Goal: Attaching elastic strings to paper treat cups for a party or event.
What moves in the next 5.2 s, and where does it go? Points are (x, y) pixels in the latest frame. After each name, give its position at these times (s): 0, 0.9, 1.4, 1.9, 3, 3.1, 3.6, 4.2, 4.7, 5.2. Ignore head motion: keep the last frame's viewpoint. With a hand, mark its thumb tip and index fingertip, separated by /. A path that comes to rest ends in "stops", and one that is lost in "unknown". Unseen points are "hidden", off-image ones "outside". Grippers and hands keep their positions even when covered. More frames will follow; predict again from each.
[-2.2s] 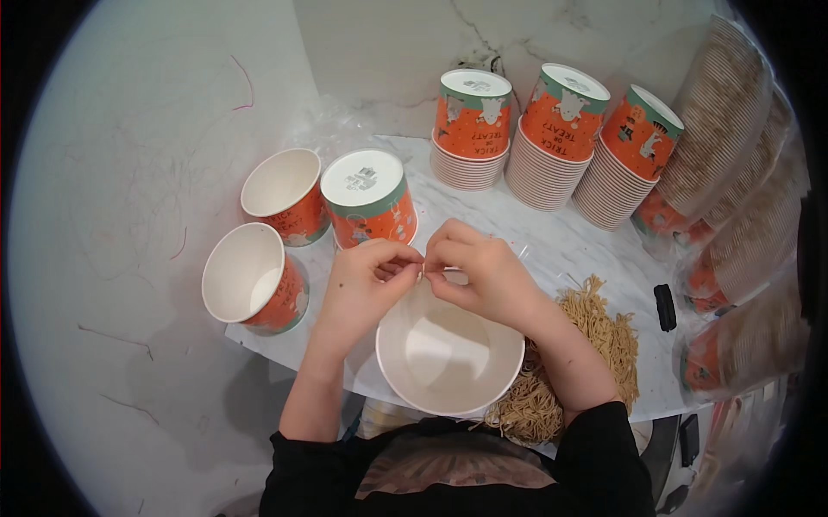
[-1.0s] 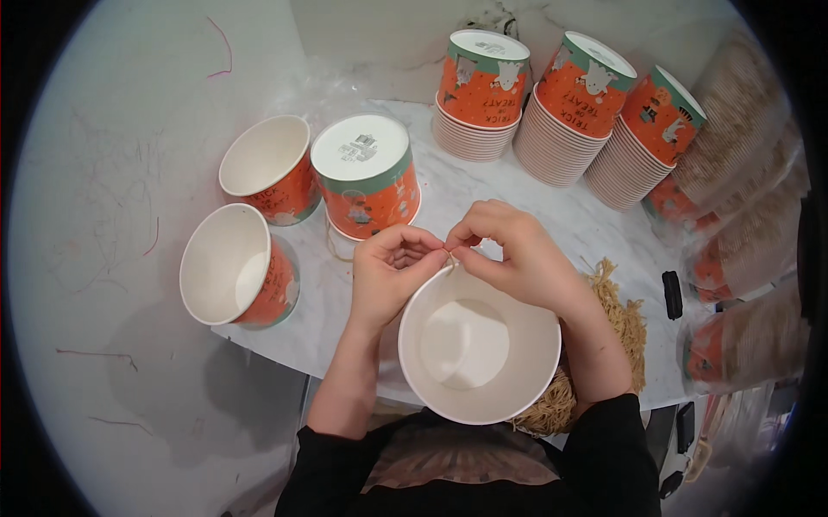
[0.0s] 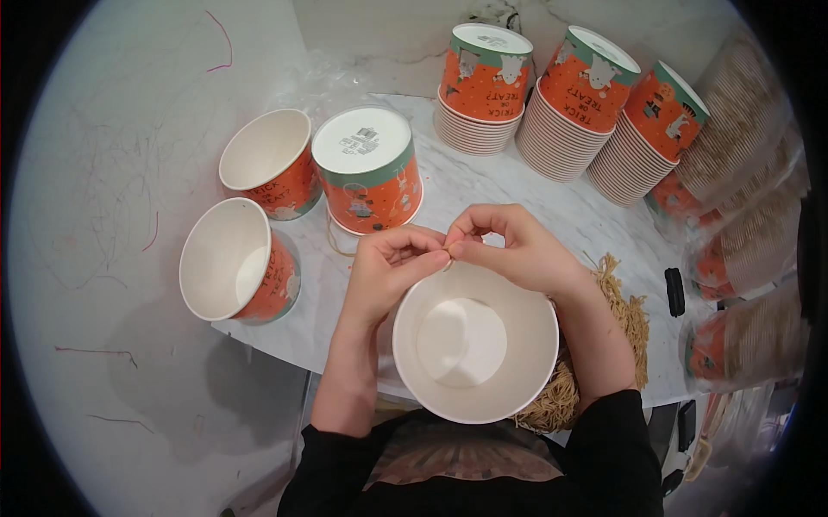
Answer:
orange Halloween paper cup: (476, 341) (469, 342) (472, 343) (469, 341) (477, 353) (474, 357) (470, 363) (469, 360) (460, 370) (458, 375)
tan elastic string: (448, 256) (440, 252) (441, 253) (434, 251) (440, 259) (439, 261) (430, 258) (419, 265) (418, 263) (426, 263)
left hand: (442, 255)/(445, 248) (422, 241)/(430, 244) (428, 239)/(440, 240) (426, 230)/(431, 233) (432, 236)/(432, 236) (434, 243)/(434, 238) (424, 234)/(399, 203) (406, 227)/(378, 212) (410, 229)/(384, 220) (420, 238)/(394, 224)
right hand: (458, 249)/(454, 254) (458, 251)/(458, 250) (447, 261)/(458, 252) (449, 266)/(453, 253) (464, 278)/(461, 274) (461, 282)/(460, 276) (437, 253)/(437, 264) (434, 267)/(435, 274) (436, 281)/(432, 287) (438, 225)/(424, 280)

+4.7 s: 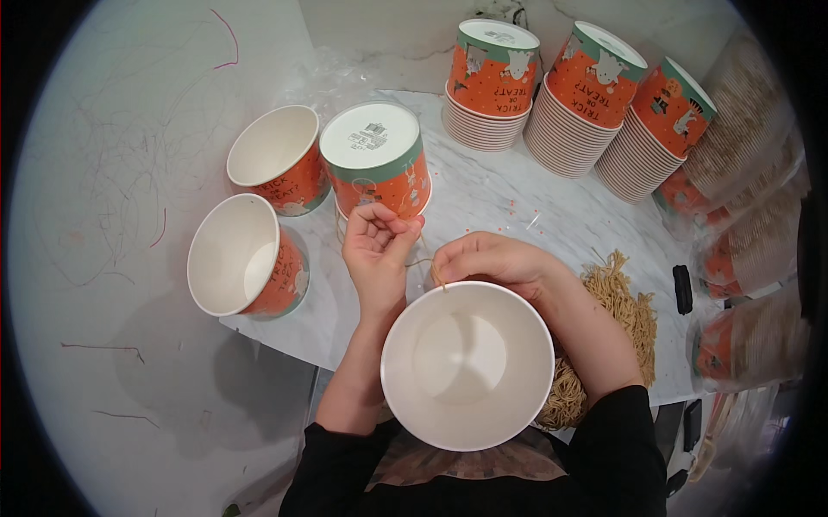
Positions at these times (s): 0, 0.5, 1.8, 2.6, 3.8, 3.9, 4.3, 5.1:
orange Halloween paper cup: (467, 366) (465, 370) (452, 317) (468, 318) (493, 268) (495, 250) (495, 236) (490, 243)
tan elastic string: (426, 258) (434, 259) (471, 188) (499, 325) (505, 298) (496, 292) (480, 265) (498, 253)
left hand: (418, 224)/(392, 215) (428, 233)/(402, 219) (364, 215)/(367, 214) (486, 326)/(483, 318) (460, 300)/(438, 233) (462, 281)/(435, 217) (468, 264)/(445, 218) (464, 265)/(463, 270)
right hand: (444, 276)/(440, 282) (446, 220)/(432, 275) (612, 142)/(601, 121) (522, 330)/(514, 315) (527, 296)/(530, 285) (515, 294)/(521, 280) (500, 277)/(498, 260) (514, 256)/(515, 244)

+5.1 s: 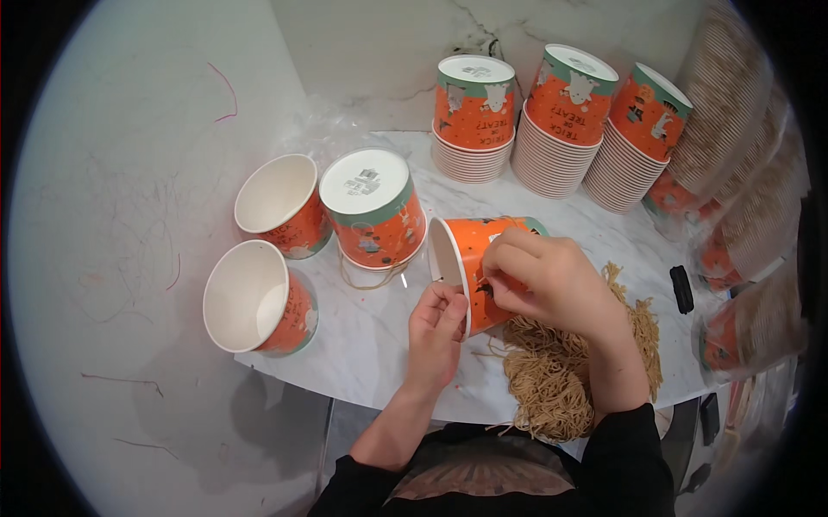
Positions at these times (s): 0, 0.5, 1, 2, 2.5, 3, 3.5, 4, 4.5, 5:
orange Halloween paper cup: (481, 271) (480, 273) (482, 275) (527, 336) (536, 333) (530, 339) (486, 368) (470, 372) (472, 362) (464, 356)
tan elastic string: (486, 280) (479, 285) (478, 288) (496, 300) (489, 274) (465, 274) (443, 357) (433, 358) (420, 361) (408, 363)
left hand: (458, 295)/(458, 299) (457, 295)/(464, 275) (463, 294)/(474, 284) (479, 296)/(480, 290) (464, 274)/(473, 247) (448, 298)/(446, 232) (456, 291)/(451, 233) (442, 269)/(443, 256) (436, 269)/(438, 251) (432, 274)/(433, 263)
right hand: (502, 282)/(501, 271) (493, 293)/(499, 277) (493, 296)/(495, 284) (515, 301)/(508, 283) (511, 273)/(509, 264) (495, 286)/(496, 273) (477, 291)/(473, 281) (458, 302)/(456, 291) (466, 278)/(463, 273) (469, 258)/(466, 256)

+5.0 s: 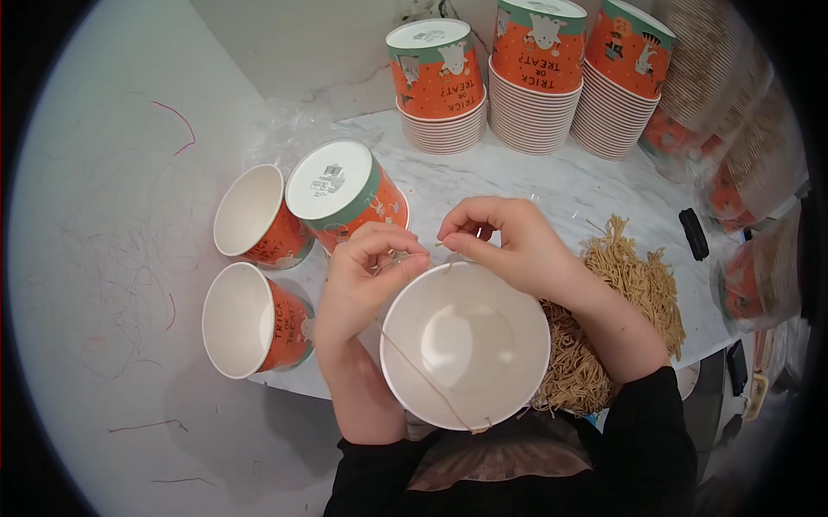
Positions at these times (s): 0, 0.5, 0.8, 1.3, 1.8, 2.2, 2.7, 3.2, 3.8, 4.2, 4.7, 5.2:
orange Halloween paper cup: (466, 345) (464, 344) (463, 342) (465, 342) (466, 341) (479, 365) (475, 363) (470, 357) (468, 355) (471, 344) (467, 346) (470, 336)
tan elastic string: (408, 362) (411, 356) (412, 347) (415, 344) (416, 341) (427, 368) (422, 367) (424, 363) (424, 360) (424, 357) (422, 358) (424, 349)
left hand: (418, 263)/(418, 251) (426, 265)/(427, 252) (432, 254)/(429, 230) (426, 255)/(424, 242) (424, 260)/(427, 243) (419, 278)/(427, 268) (420, 270)/(423, 268) (418, 265)/(416, 257) (422, 252)/(420, 243) (430, 248)/(429, 237) (421, 248)/(426, 239) (425, 239)/(422, 228)
right hand: (453, 240)/(451, 238) (444, 253)/(441, 236) (453, 251)/(449, 242) (454, 246)/(453, 232) (456, 258)/(453, 246) (451, 276)/(456, 267) (447, 299)/(454, 276) (440, 278)/(445, 265) (446, 268)/(448, 253) (449, 242)/(453, 237) (445, 258)/(441, 249) (450, 236)/(452, 229)

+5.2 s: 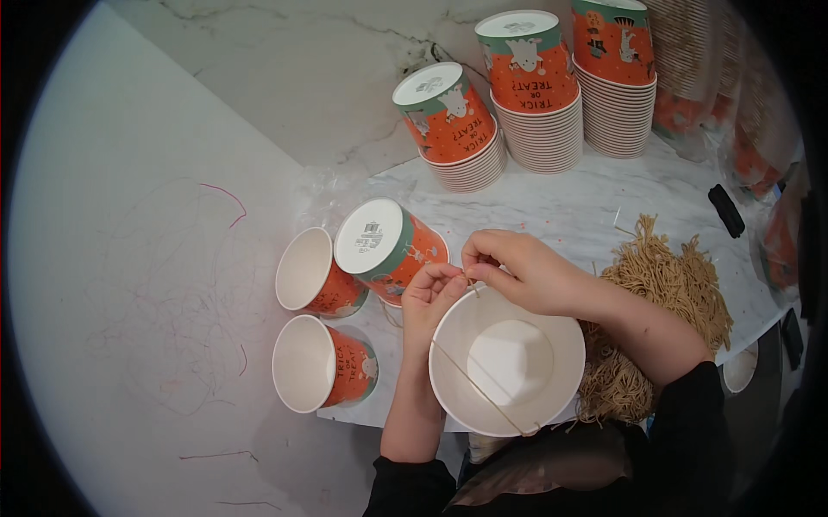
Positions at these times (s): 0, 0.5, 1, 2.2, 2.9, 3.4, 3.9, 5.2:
left hand: (458, 278)/(454, 268) (461, 279)/(457, 272) (463, 279)/(453, 272) (451, 284)/(454, 287) (455, 279)/(453, 281) (460, 276)/(460, 275) (461, 272)/(463, 267) (467, 284)/(464, 276)
right hand: (475, 273)/(477, 266) (476, 278)/(483, 270) (481, 282)/(486, 275) (478, 295)/(484, 282) (487, 307)/(486, 296) (493, 302)/(491, 293) (471, 269)/(476, 277) (477, 283)/(475, 290)

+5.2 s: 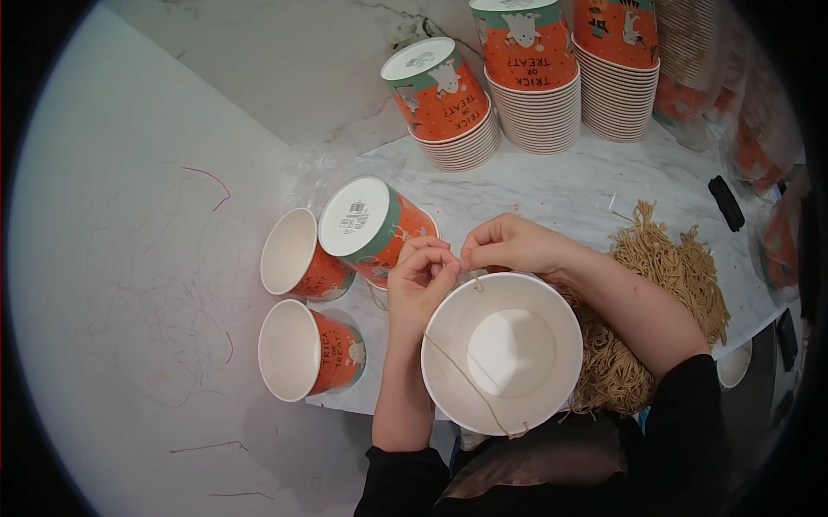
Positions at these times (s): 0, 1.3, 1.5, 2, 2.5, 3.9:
orange Halloween paper cup: (502, 354) (496, 362) (490, 362) (492, 360) (484, 344) (325, 196)
tan elastic string: (458, 368) (451, 373) (447, 374) (459, 367) (437, 363) (373, 257)
left hand: (458, 266)/(455, 257) (447, 262)/(444, 256) (448, 260)/(445, 254) (481, 280)/(481, 260) (374, 360)/(461, 313) (345, 274)/(333, 259)
right hand: (469, 265)/(467, 272) (476, 277)/(480, 287) (477, 278)/(477, 286) (566, 322)/(528, 323) (559, 300)/(539, 289) (343, 224)/(349, 118)

